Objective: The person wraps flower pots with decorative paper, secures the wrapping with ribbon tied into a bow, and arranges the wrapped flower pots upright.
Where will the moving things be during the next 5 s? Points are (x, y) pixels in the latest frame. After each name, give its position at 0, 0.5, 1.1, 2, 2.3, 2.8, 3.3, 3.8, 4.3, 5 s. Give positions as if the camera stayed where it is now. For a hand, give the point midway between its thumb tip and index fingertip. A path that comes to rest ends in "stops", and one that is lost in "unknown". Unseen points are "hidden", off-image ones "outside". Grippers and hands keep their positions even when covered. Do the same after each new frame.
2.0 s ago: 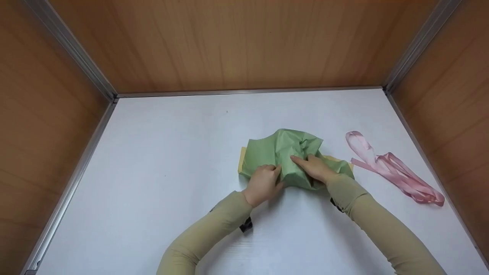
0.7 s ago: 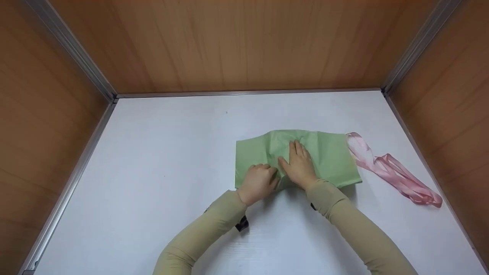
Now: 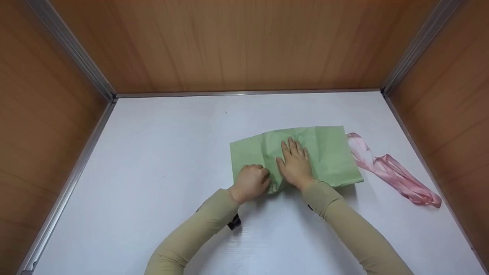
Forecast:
left hand: (263, 178) (238, 163) (234, 171) (239, 176) (239, 177) (240, 177) (243, 176) (247, 172) (253, 167) (266, 160)

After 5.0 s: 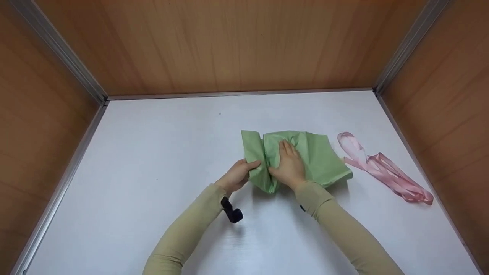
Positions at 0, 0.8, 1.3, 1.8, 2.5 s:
left hand: (260, 162) (269, 157) (267, 159) (270, 162) (275, 170)
right hand: (273, 154) (273, 146) (281, 142) (284, 141) (289, 139)

